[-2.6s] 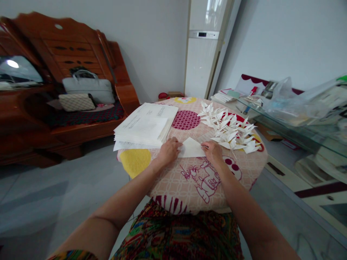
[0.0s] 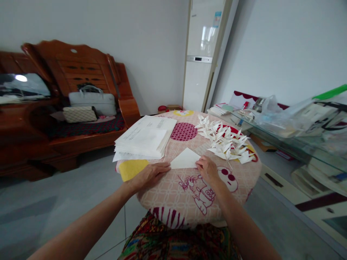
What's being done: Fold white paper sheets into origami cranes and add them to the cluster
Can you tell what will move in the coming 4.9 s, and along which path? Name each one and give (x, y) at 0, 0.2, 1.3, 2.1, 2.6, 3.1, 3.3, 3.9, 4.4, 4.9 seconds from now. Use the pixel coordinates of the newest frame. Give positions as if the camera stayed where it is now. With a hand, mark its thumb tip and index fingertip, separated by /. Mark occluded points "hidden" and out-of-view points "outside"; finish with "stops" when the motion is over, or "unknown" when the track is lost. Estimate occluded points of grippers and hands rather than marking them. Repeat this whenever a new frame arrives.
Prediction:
white square paper sheet: (186, 160) (186, 159) (186, 159) (186, 162) (190, 162) (194, 158) (193, 157) (174, 158) (170, 158) (173, 155)
left hand: (167, 172)/(173, 170) (161, 171)/(165, 172) (180, 152)/(184, 149) (186, 151)/(186, 150) (180, 154)/(185, 148) (177, 161)/(183, 152) (179, 155)/(182, 153) (171, 149)/(169, 139) (167, 148)/(167, 141) (166, 145)/(166, 140)
right hand: (199, 165)/(197, 169) (198, 164)/(197, 169) (192, 163)/(193, 154) (200, 158)/(200, 159) (206, 154)/(208, 155) (208, 154)/(211, 154) (207, 154)/(209, 154) (202, 156)/(199, 155) (184, 173)/(180, 159) (193, 165)/(184, 156)

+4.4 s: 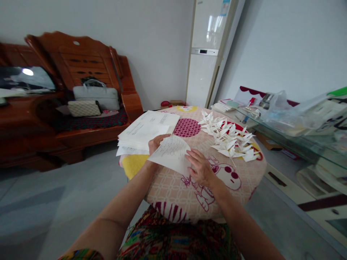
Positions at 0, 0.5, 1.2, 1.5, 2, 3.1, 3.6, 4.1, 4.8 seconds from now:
white square paper sheet: (173, 154) (176, 151) (188, 164) (189, 161) (190, 155) (190, 156) (191, 156) (190, 155) (193, 156)
left hand: (170, 144)/(170, 136) (169, 141)/(169, 136) (175, 171)/(190, 164) (177, 167)/(186, 166) (179, 154)/(178, 151) (179, 154)/(182, 150) (179, 153)/(182, 150) (178, 153)/(182, 152) (188, 160)/(191, 155)
right hand: (186, 170)/(183, 155) (196, 161)/(187, 153) (203, 169)/(194, 166) (206, 168)/(199, 169) (204, 160)/(200, 152) (204, 160)/(199, 157) (205, 159)/(200, 157) (204, 160)/(200, 157) (207, 159)/(204, 158)

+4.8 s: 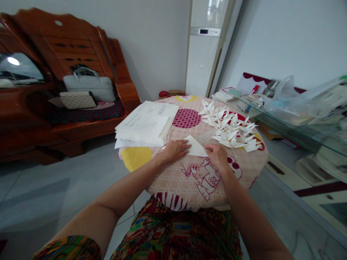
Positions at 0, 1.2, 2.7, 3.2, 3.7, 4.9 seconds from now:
white square paper sheet: (194, 147) (193, 147) (188, 146) (187, 146) (187, 146) (188, 133)
left hand: (188, 151)/(191, 146) (188, 151)/(191, 146) (174, 153)/(183, 146) (165, 152)/(176, 147) (168, 150)/(177, 146) (181, 131)/(177, 134)
right hand: (208, 150)/(204, 149) (203, 155)/(200, 156) (194, 154)/(195, 155) (194, 154)/(195, 155) (195, 155)/(195, 155) (207, 139)/(204, 145)

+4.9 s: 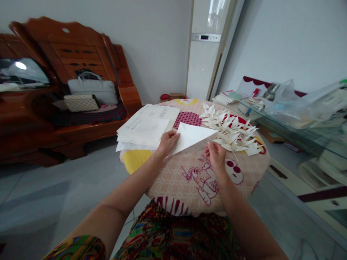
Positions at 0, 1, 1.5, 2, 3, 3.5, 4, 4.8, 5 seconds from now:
white square paper sheet: (189, 136) (194, 141) (192, 139) (188, 136) (192, 156) stops
left hand: (182, 134)/(178, 138) (185, 137)/(184, 127) (184, 136)/(182, 139) (183, 134)/(184, 136) (177, 146)/(175, 134) (196, 178)/(199, 159) unknown
right hand: (208, 142)/(205, 149) (200, 146)/(199, 155) (199, 147)/(199, 153) (200, 148)/(202, 138) (206, 160)/(207, 148) (208, 161)/(206, 157) (211, 166)/(207, 158) (210, 158)/(208, 151) (211, 157)/(210, 149)

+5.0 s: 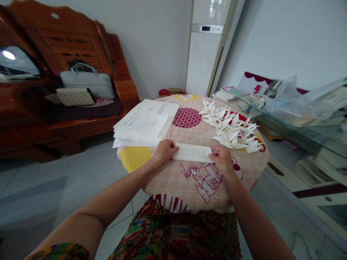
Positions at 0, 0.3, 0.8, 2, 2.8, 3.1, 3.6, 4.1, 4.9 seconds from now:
left hand: (177, 148)/(175, 151) (177, 150)/(175, 151) (177, 150)/(176, 150) (176, 150)/(178, 148) (176, 150)/(178, 148) (176, 149)/(178, 148) (176, 149)/(184, 148) (188, 153)/(192, 151) (190, 156)/(193, 152)
right hand: (210, 155)/(209, 146) (210, 155)/(207, 153) (210, 155)/(208, 153) (211, 155)/(209, 152) (211, 155)/(209, 151) (211, 155)/(209, 151) (211, 155)/(208, 151) (211, 154)/(208, 151) (196, 159)/(193, 159)

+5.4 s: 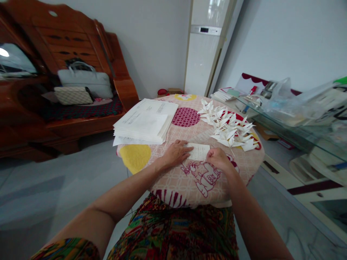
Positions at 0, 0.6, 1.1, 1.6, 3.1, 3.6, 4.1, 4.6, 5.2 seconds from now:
left hand: (189, 154)/(193, 149) (190, 157)/(192, 148) (178, 156)/(184, 147) (175, 148)/(182, 139) (192, 142)/(195, 140) (182, 141)/(177, 146) (187, 161)/(190, 146) (191, 166)/(197, 155) (179, 151)/(181, 153)
right hand: (210, 160)/(207, 161) (200, 157)/(196, 158) (200, 157)/(197, 160) (206, 153)/(202, 149) (207, 148)/(200, 140) (208, 150)/(211, 138) (206, 154)/(204, 150) (214, 160)/(206, 149) (210, 157)/(205, 156)

